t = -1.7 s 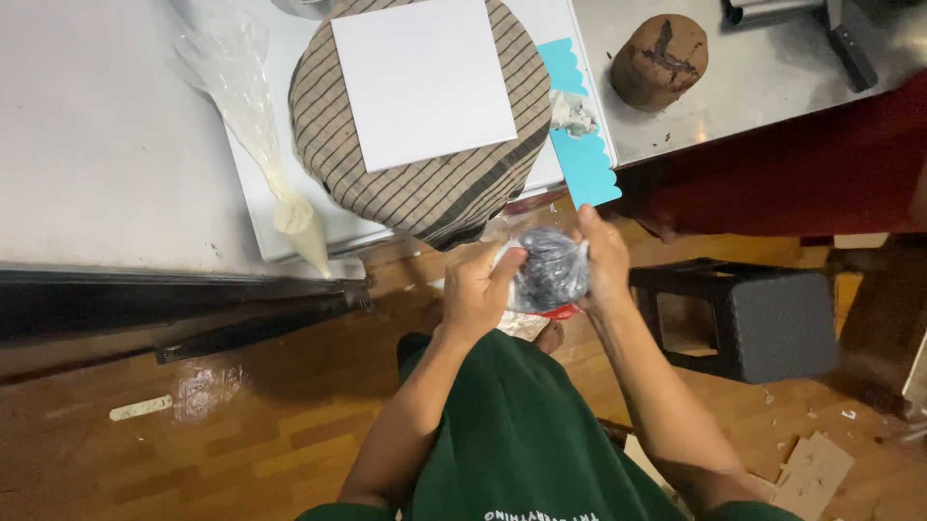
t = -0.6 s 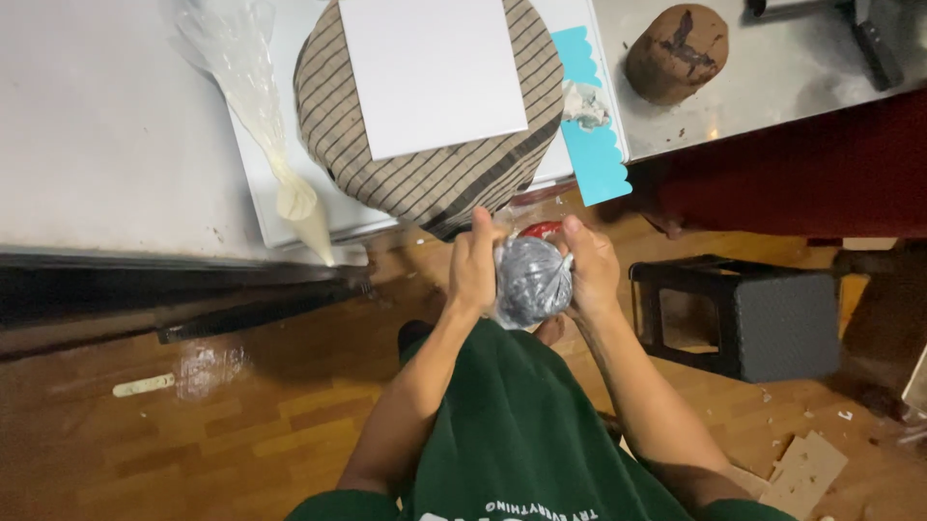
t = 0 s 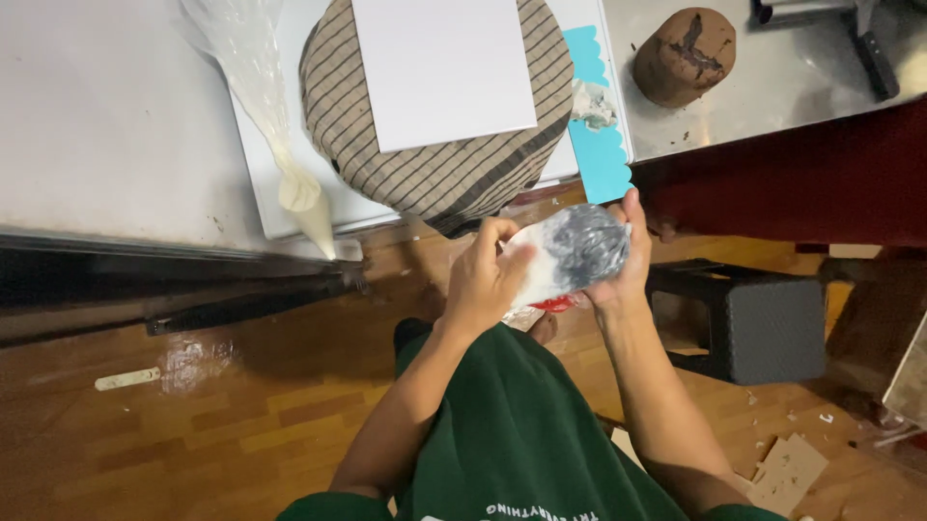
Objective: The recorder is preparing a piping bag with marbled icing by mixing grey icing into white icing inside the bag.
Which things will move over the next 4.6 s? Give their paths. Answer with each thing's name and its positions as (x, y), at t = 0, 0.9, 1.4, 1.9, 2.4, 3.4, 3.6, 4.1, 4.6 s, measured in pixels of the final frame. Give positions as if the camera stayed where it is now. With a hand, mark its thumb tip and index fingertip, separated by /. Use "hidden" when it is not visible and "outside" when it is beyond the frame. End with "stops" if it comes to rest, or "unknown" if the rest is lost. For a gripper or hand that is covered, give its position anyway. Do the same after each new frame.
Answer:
piping bag of grey and white icing: (571, 253) (587, 258) (589, 239) (577, 233) (539, 236) (552, 237) (534, 250) (543, 251) (534, 254)
left hand: (529, 238)/(517, 245) (556, 249)/(560, 238) (575, 238)/(562, 209) (594, 256)/(560, 206) (518, 219)/(505, 205) (537, 247)/(510, 240) (509, 245)/(490, 251) (526, 241)/(509, 247) (533, 249)/(530, 192)
right hand: (636, 193)/(623, 231) (648, 201)/(633, 239) (632, 193)/(615, 212) (613, 186)/(586, 192) (583, 183)/(574, 207) (597, 193)/(608, 235) (580, 207)/(588, 246) (587, 199)/(599, 244) (579, 205)/(591, 253)

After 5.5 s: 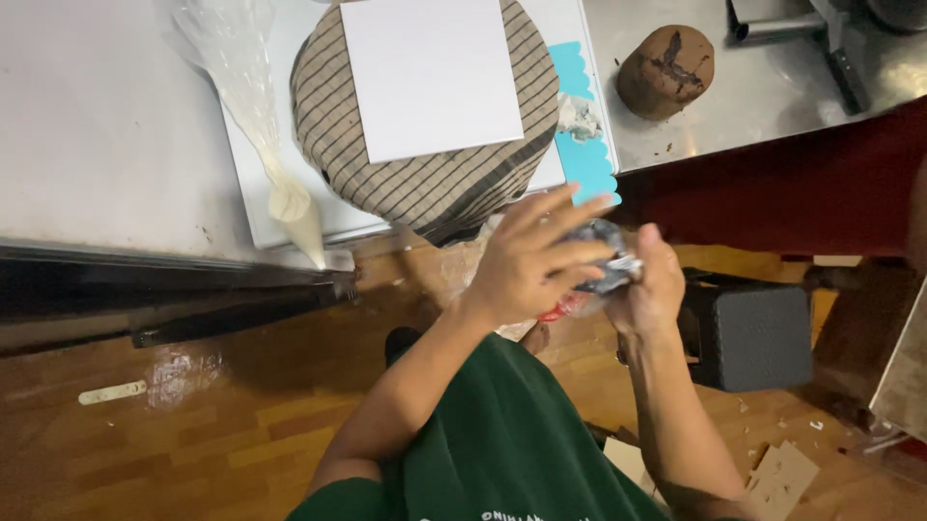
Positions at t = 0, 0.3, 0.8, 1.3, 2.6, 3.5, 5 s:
piping bag of grey and white icing: (594, 258) (583, 261) (602, 258) (599, 253) (588, 276) (603, 269) (578, 251)
left hand: (601, 272)/(597, 253) (523, 236)/(542, 218) (506, 221)/(524, 239) (586, 266)/(555, 215) (545, 292)/(537, 266) (535, 270)/(522, 289) (558, 252)/(548, 246)
right hand: (657, 230)/(631, 247) (662, 222)/(603, 231) (694, 213)/(645, 227) (704, 227)/(641, 241) (645, 240)/(643, 250) (667, 231)/(650, 236) (617, 216)/(594, 217)

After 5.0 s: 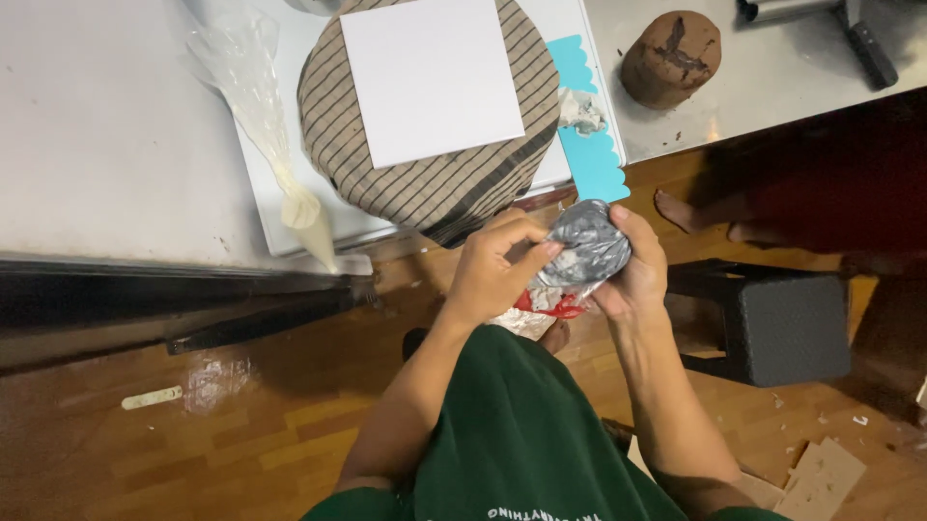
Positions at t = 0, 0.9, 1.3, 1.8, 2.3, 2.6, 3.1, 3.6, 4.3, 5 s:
piping bag of grey and white icing: (581, 247) (547, 252) (561, 247) (586, 241) (590, 231) (574, 230) (577, 246) (578, 243) (572, 231) (597, 248)
left hand: (559, 250)/(549, 244) (457, 220)/(499, 253) (486, 219)/(503, 259) (512, 244)/(505, 220) (550, 243)/(541, 234) (566, 251)/(530, 253) (559, 234)/(547, 235) (538, 248)/(531, 223) (557, 247)/(540, 238) (515, 244)/(519, 276)
right hand: (620, 210)/(596, 212) (593, 217)/(567, 224) (615, 208)/(583, 204) (648, 203)/(600, 200) (639, 198)/(609, 193) (616, 203)/(591, 210) (604, 213)/(584, 215) (637, 208)/(639, 250) (614, 201)/(607, 234) (670, 212)/(627, 210)

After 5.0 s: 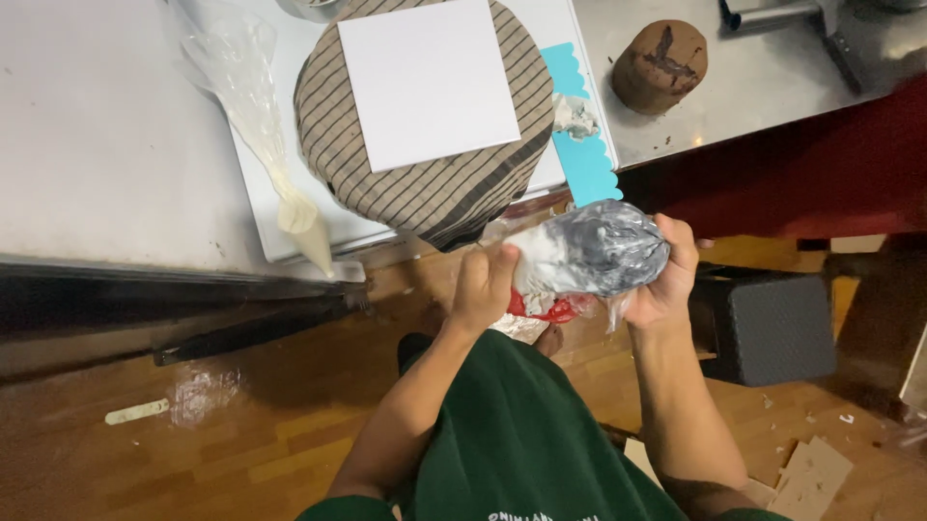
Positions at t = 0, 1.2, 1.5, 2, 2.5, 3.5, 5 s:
piping bag of grey and white icing: (594, 250) (597, 273) (583, 246) (600, 267) (570, 272) (646, 312) (631, 386)
left hand: (514, 247)/(517, 279) (542, 276)/(542, 274) (526, 265)/(525, 255) (550, 276)/(543, 263) (564, 260)/(564, 242) (581, 284)/(603, 233) (521, 389)/(627, 333)
right hand: (665, 215)/(623, 213) (663, 252)/(660, 269) (646, 195)/(636, 220) (655, 231)/(631, 240) (604, 226)/(614, 256) (724, 368)/(724, 375) (691, 406)/(696, 401)

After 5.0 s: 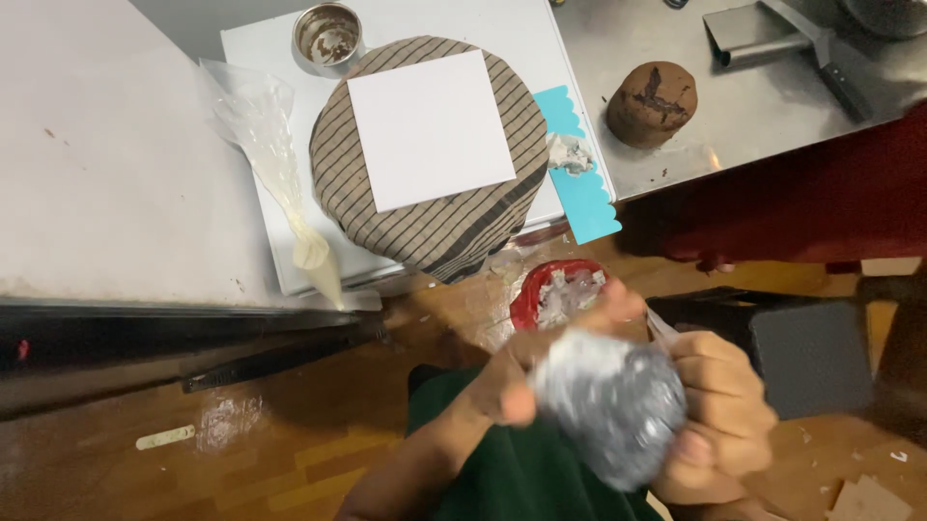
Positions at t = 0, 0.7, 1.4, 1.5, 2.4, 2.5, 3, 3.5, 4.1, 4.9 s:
piping bag of grey and white icing: (611, 402) (619, 380) (610, 362) (611, 371) (668, 361) (658, 374) (645, 336) (639, 333) (626, 331) (615, 334)
left hand: (504, 405)/(606, 351) (629, 502)/(610, 290) (558, 349)/(604, 282) (544, 317)/(616, 288) (625, 467)/(653, 339) (617, 493)/(659, 342) (651, 429)/(597, 250) (646, 428)/(628, 279) (567, 392)/(602, 293) (522, 351)/(563, 344)
right hand: (668, 421)/(680, 418) (718, 399)/(741, 407) (674, 367)/(723, 358) (675, 378)/(726, 366) (719, 285)/(676, 289) (709, 293)/(672, 303) (695, 286)/(665, 298) (706, 303)/(681, 316) (717, 245)/(679, 284) (704, 252)/(694, 305)

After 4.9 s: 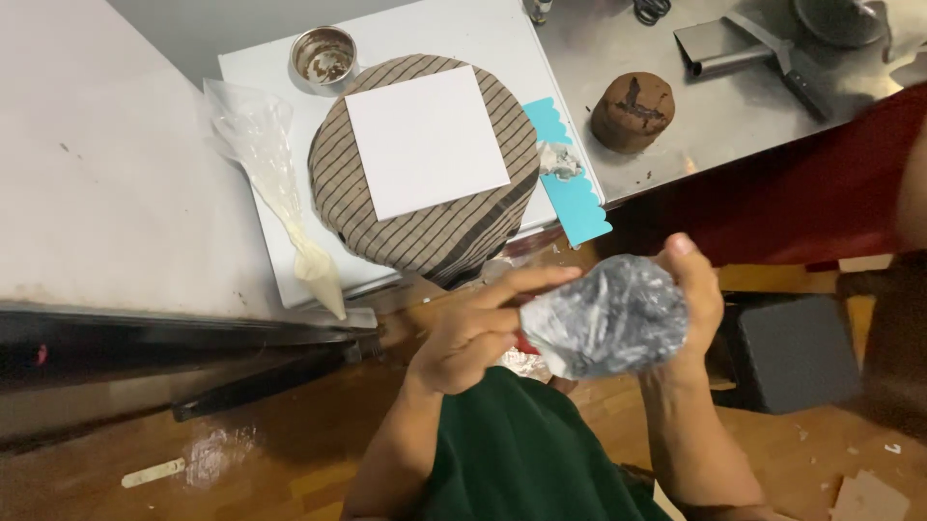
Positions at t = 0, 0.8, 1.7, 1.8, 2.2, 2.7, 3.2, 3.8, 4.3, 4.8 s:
piping bag of grey and white icing: (608, 318) (596, 310) (611, 334) (612, 335) (627, 321) (579, 301) (581, 307) (583, 316) (601, 328) (633, 332)
left hand: (521, 337)/(560, 328) (551, 323)/(555, 299) (578, 365)/(579, 364) (572, 372)/(578, 367) (579, 381)/(603, 367) (611, 413)/(582, 248) (580, 345)/(577, 216) (514, 312)/(563, 280) (630, 415)/(583, 264) (615, 434)/(622, 293)
right hand: (687, 240)/(681, 290) (686, 257)/(651, 297) (689, 254)/(661, 305) (695, 253)/(665, 300) (708, 248)/(676, 294) (633, 251)/(634, 301) (642, 263)/(644, 302) (649, 293)/(637, 309) (628, 272)/(609, 279) (681, 234)/(662, 268)

